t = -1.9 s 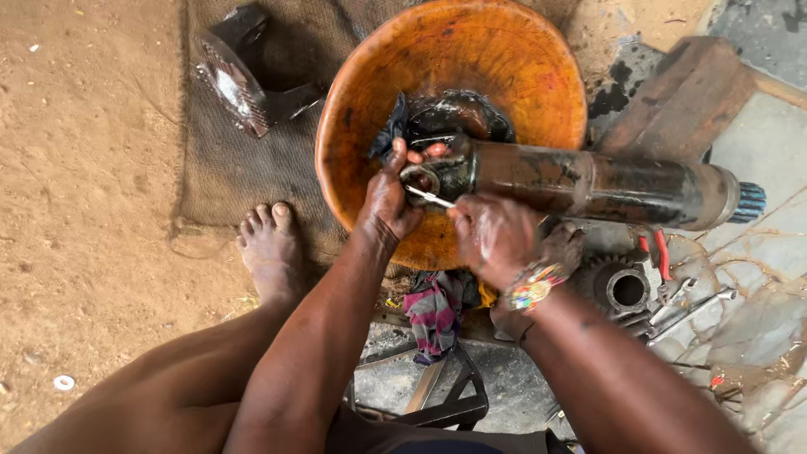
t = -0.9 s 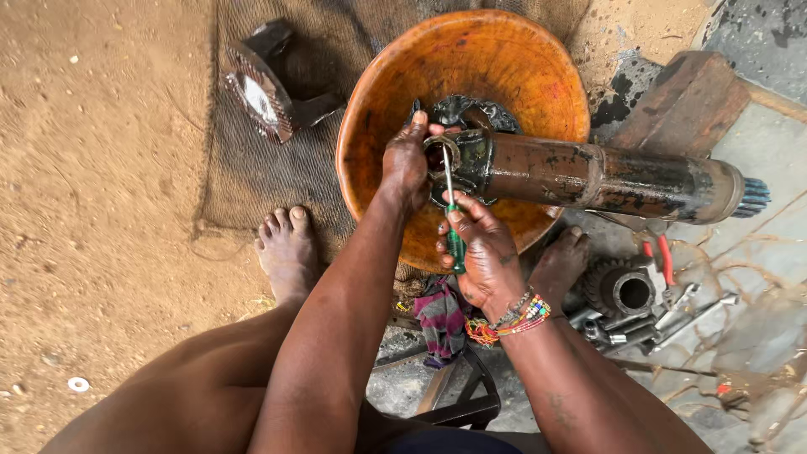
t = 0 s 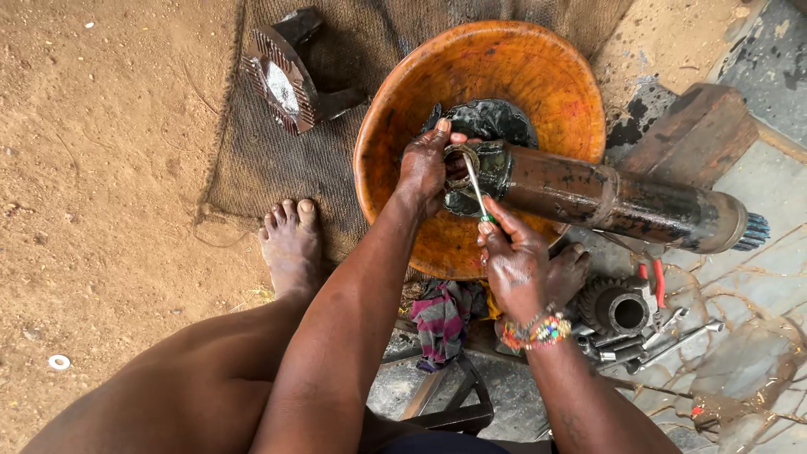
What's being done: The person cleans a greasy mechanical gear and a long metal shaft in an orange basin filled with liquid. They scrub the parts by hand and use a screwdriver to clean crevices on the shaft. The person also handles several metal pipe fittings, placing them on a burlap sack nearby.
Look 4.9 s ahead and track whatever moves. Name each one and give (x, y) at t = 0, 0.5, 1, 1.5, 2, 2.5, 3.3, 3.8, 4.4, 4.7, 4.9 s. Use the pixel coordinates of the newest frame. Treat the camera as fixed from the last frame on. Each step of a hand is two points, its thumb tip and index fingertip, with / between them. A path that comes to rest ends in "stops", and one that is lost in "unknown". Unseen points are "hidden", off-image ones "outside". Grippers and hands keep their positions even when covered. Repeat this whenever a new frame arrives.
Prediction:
long metal drive shaft with yoke: (603, 198) (621, 210) (601, 199) (557, 212) (584, 189) (583, 178) (600, 204) stops
green-handled screwdriver: (484, 212) (505, 196) (466, 208) (506, 138) (412, 139) (431, 128) (445, 128) (488, 146) (475, 143) (458, 125) (455, 124)
left hand: (444, 120)/(459, 139) (445, 117)/(460, 143) (435, 113)/(448, 133) (460, 119)/(453, 128) (402, 144)/(395, 156) (394, 146)/(390, 122) (444, 139)/(435, 145) (504, 181)/(496, 162) (492, 179)/(488, 159) (472, 160)/(472, 143) (471, 160)/(468, 142)
right hand: (482, 227)/(483, 201) (511, 212)/(493, 192) (466, 222)/(470, 197) (533, 152)/(526, 132) (470, 204)/(500, 125) (468, 208)/(502, 108) (505, 160)/(518, 154) (499, 176)/(513, 172) (495, 179)/(509, 173) (495, 179)/(511, 177) (493, 179)/(516, 178)

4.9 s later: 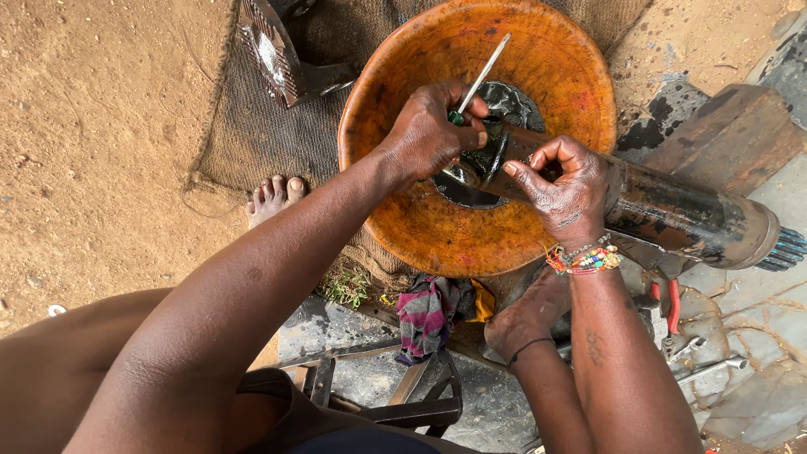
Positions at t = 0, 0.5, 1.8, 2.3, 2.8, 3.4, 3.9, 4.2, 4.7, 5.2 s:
long metal drive shaft with yoke: (628, 199) (628, 199) (610, 182) (598, 182) (595, 192) (612, 197) (603, 202) stops
green-handled screwdriver: (467, 101) (436, 87) (427, 128) (431, 141) (437, 150) (462, 117) (417, 187) (418, 189) (420, 186) (399, 149)
left hand: (482, 141)/(481, 122) (436, 108)/(435, 92) (403, 148)/(404, 148) (410, 122)/(391, 136) (416, 136)/(396, 142) (455, 168)/(454, 166) (403, 181)/(389, 209) (404, 188)/(391, 207) (396, 186)/(383, 195) (401, 173)/(387, 175)
right hand: (508, 165)/(533, 165) (509, 164)/(530, 166) (470, 199)/(522, 116) (475, 198)/(514, 125) (472, 203)/(509, 134) (483, 207)/(507, 140) (505, 183)/(507, 146) (508, 186)/(509, 143) (505, 182)/(508, 143) (495, 196)/(512, 147)

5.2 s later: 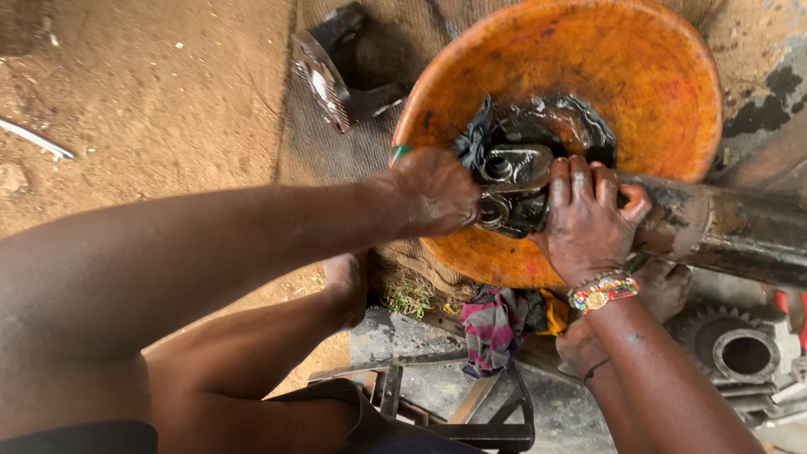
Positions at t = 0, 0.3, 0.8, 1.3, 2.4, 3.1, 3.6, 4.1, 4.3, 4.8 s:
long metal drive shaft with yoke: (683, 222) (678, 217) (689, 212) (692, 226) (672, 187) (503, 138) (547, 165) (599, 197) (622, 211) (713, 220)
green-handled screwdriver: (435, 180) (456, 218) (486, 225) (466, 157) (457, 148) (472, 130) (460, 138) (449, 145) (444, 148) (564, 131)
dark wet rag: (475, 136) (475, 136) (475, 136) (475, 136) (475, 136) hidden hidden hidden hidden (500, 132)
left hand: (439, 204)/(424, 208) (431, 210)/(414, 230) (490, 219)/(499, 241) (484, 172)/(469, 166) (483, 155)/(468, 162) (461, 160)/(447, 149) (418, 194)/(406, 168) (408, 176)/(396, 154) (443, 163)/(434, 142) (490, 133)/(486, 128)
right hand: (548, 219)/(563, 165) (561, 209)/(561, 159) (547, 212)/(572, 139) (522, 235)/(564, 143) outside (163, 284)/(190, 256) (253, 304)/(265, 262) (342, 223)/(366, 173) (516, 196)/(563, 144) (571, 231)/(623, 141)

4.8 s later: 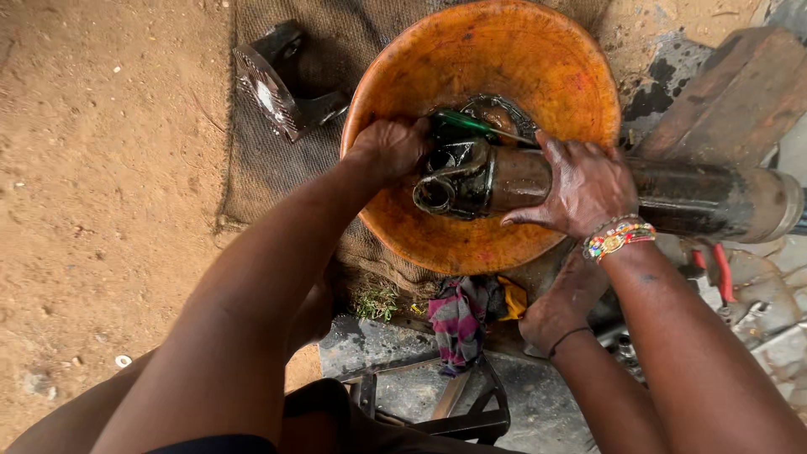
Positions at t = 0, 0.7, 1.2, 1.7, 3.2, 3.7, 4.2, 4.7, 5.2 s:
long metal drive shaft with yoke: (637, 195) (642, 186) (637, 185) (646, 174) (651, 175) (649, 173) (653, 176) (650, 181) (639, 175)
dark wet rag: (426, 136) (497, 106) (478, 155) (438, 167) (494, 160) (449, 154) (424, 187) hidden hidden
left hand: (422, 139)/(420, 135) (469, 104)/(467, 106) (449, 170)/(458, 152) (422, 155)/(408, 148) (455, 175)/(478, 159) (428, 146)/(410, 136) (416, 186)/(391, 172) (516, 226)/(520, 193) (524, 220)/(508, 191)
right hand: (508, 224)/(545, 130) (509, 215)/(548, 128) (510, 219)/(544, 126) (519, 215)/(549, 115) (525, 208)/(561, 103) (528, 205)/(568, 97) (530, 206)/(573, 97) (527, 208)/(572, 96) (521, 204)/(557, 98)

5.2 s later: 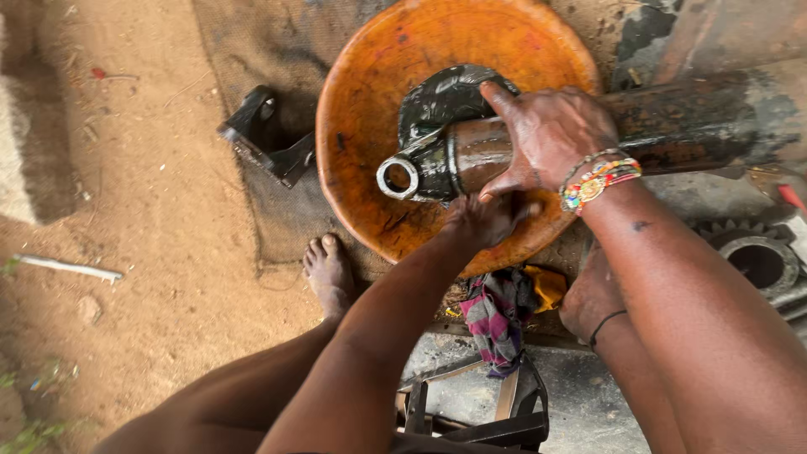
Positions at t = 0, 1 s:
left hand: (537, 214)/(521, 186) (418, 236)/(427, 220)

